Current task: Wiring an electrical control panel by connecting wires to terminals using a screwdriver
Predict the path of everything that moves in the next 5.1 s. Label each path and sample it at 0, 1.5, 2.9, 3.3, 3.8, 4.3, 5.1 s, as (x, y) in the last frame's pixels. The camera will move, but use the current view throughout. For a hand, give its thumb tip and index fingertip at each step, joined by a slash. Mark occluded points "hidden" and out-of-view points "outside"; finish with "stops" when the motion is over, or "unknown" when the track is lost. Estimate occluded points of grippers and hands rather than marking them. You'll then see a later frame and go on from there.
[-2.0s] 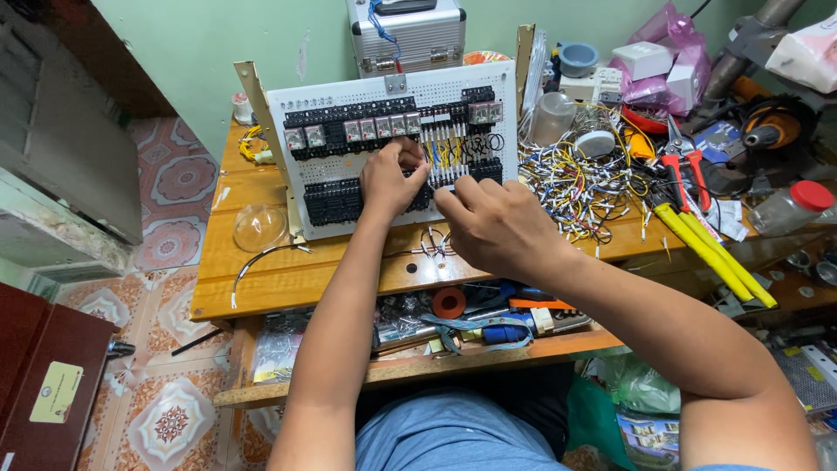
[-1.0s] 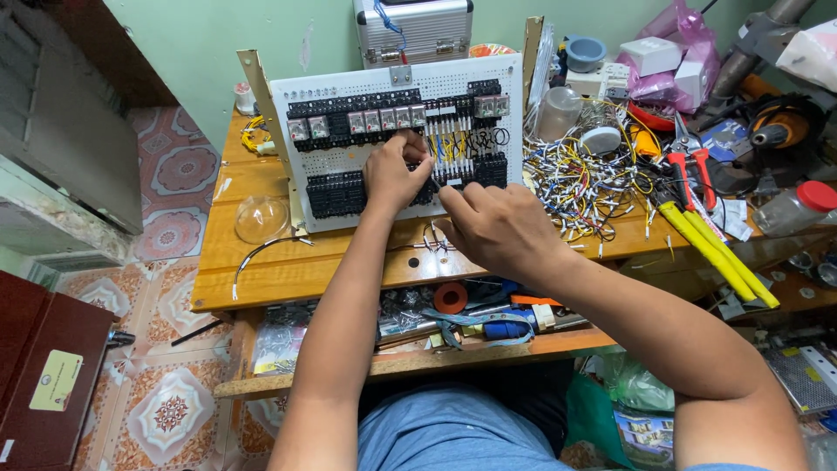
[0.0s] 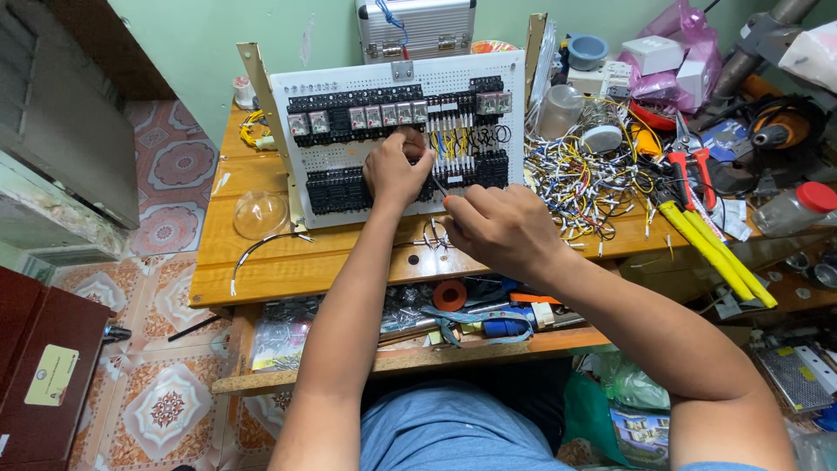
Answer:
blue and orange screwdriver: (442, 191) (507, 218) (508, 220) (509, 221) (508, 222) (508, 222) (645, 188)
right hand: (449, 210)/(456, 208) (512, 192)/(514, 196) (512, 193)/(513, 199) (513, 194)/(513, 199) (513, 194)/(512, 199) (510, 194)/(511, 200) (653, 137)/(639, 158)

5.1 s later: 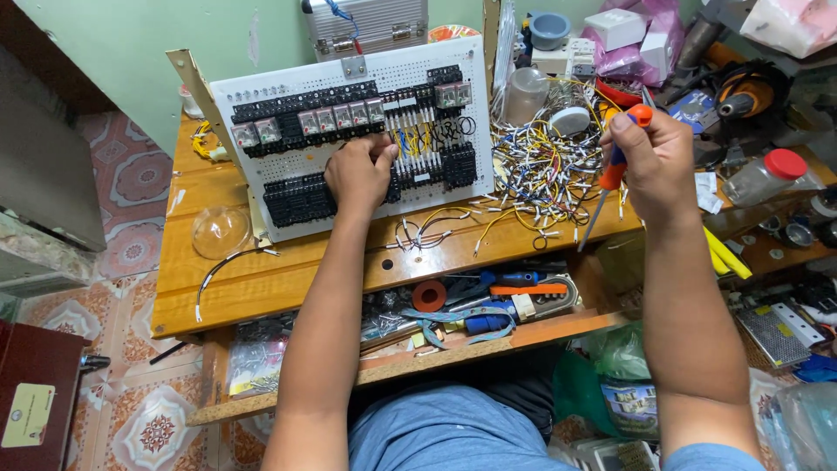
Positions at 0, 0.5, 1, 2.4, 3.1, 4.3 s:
blue and orange screwdriver: (613, 170) (634, 128) (618, 126) (653, 81) (520, 140) (515, 202)
left hand: (393, 147)/(389, 141) (395, 147)/(390, 139) (392, 146)/(386, 142) (395, 146)/(389, 140) (410, 158)/(418, 157) (427, 242)/(430, 242)
right hand: (617, 117)/(606, 140) (605, 129)/(615, 125) (611, 140)/(608, 129) (626, 81)/(630, 75) (478, 136)/(485, 122) (502, 220)/(502, 207)

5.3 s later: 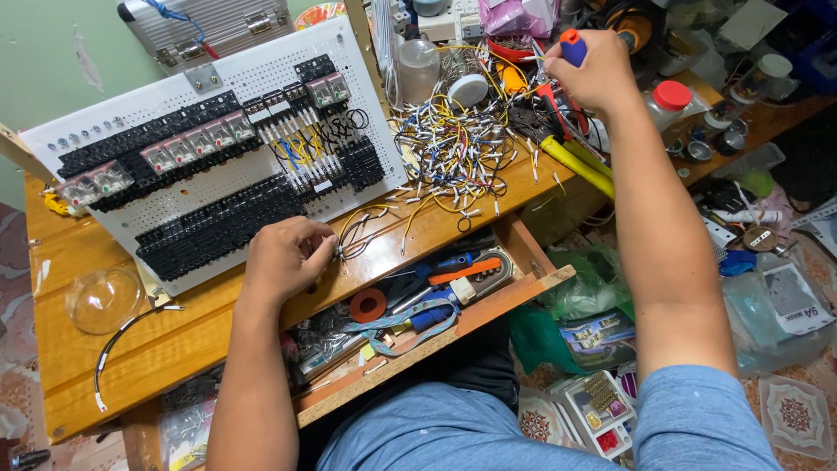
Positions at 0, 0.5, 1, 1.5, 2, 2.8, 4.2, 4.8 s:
blue and orange screwdriver: (573, 51) (564, 40) (535, 68) (542, 90) (546, 43) (487, 116) (382, 179) (359, 219)
short black wire with white ends: hidden hidden hidden hidden hidden hidden (339, 192) (323, 208)
left hand: (332, 239)/(330, 239) (327, 226)/(326, 226) (329, 227)/(327, 226) (330, 225)/(326, 229) (331, 221)/(330, 223) (333, 224)/(330, 221) (319, 215)/(325, 205) (330, 220)/(316, 191)
right hand: (551, 63)/(551, 67) (535, 58)/(539, 55) (523, 81)/(523, 77) (528, 112)/(546, 93) (521, 51)/(521, 50) (474, 132)/(473, 121) (353, 178)/(352, 175) (330, 229)/(322, 220)

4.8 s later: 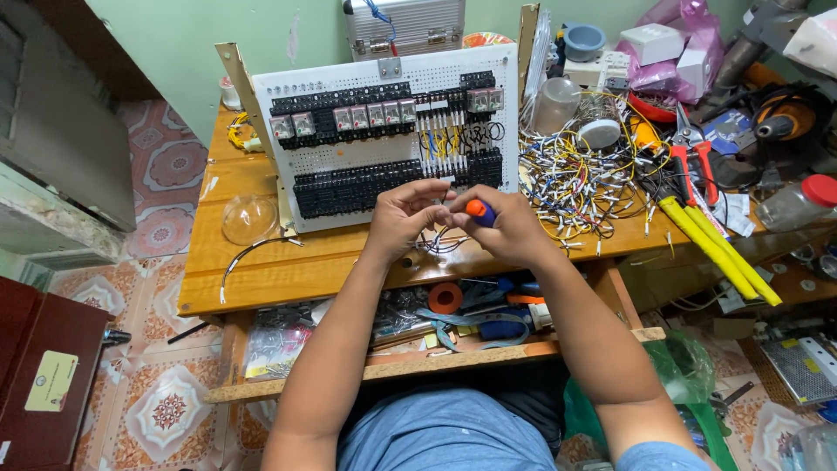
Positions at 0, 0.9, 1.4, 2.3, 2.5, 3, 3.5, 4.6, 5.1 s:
blue and orange screwdriver: (483, 215) (499, 198) (497, 196) (487, 203) (489, 200) (492, 201) (487, 203) (451, 136) (433, 140)
short black wire with white ends: (451, 198) (453, 196) (452, 200) (449, 193) (454, 195) (416, 164) (414, 146) stops
left hand: (451, 210)/(447, 183) (446, 198)/(441, 176) (451, 200)/(455, 192) (448, 195)/(449, 189) (453, 198)/(454, 190) (413, 164)/(412, 163) (410, 147)/(405, 145) (410, 150)/(410, 150) (412, 151)/(410, 152)
right hand: (454, 216)/(450, 206) (466, 191)/(464, 193) (465, 196)/(464, 195) (455, 211)/(457, 202) (461, 204)/(461, 197) (463, 206)/(462, 199) (459, 207)/(458, 200) (441, 138)/(450, 127) (427, 142)/(426, 129)

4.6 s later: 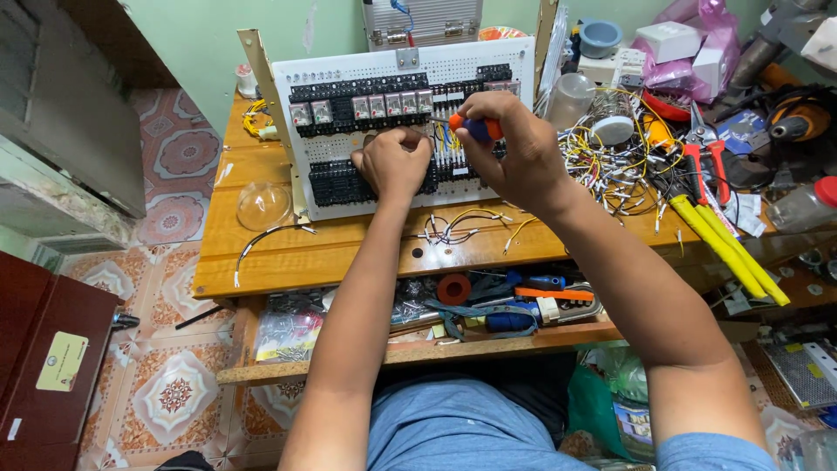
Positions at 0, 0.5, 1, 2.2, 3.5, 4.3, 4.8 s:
blue and orange screwdriver: (469, 127) (451, 131) (428, 120) (429, 125) (424, 125) (427, 121) (430, 122)
right hand: (459, 129)/(469, 117) (444, 132)/(445, 119) (429, 126)/(425, 113) (426, 122)/(437, 112) (424, 116)/(434, 112) (429, 120)/(431, 100) (425, 123)/(433, 96)

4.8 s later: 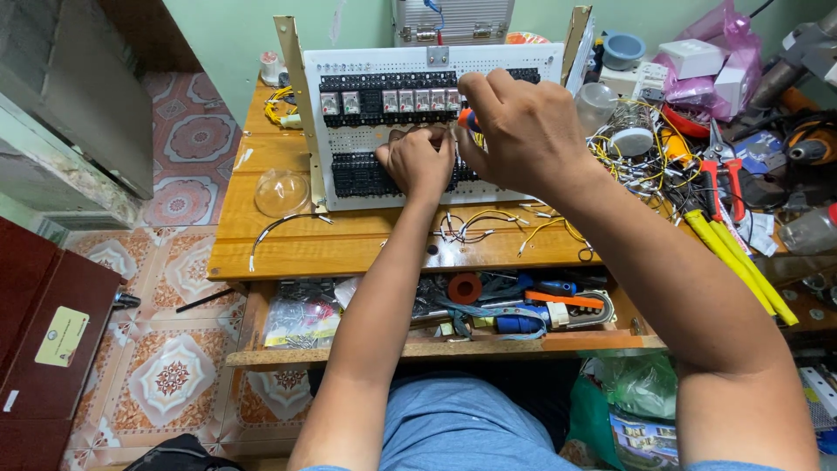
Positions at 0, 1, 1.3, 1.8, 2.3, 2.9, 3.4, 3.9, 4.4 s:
blue and orange screwdriver: (467, 118) (464, 116) (466, 120) (501, 149) (541, 158) (469, 153) (479, 176) stops
right hand: (461, 119)/(472, 92) (460, 116)/(476, 100) (457, 118)/(480, 112) (505, 146)/(513, 136) (525, 127)/(538, 138) (451, 154)/(462, 152) (456, 159)/(452, 158) (453, 158)/(451, 164) (456, 156)/(452, 156)

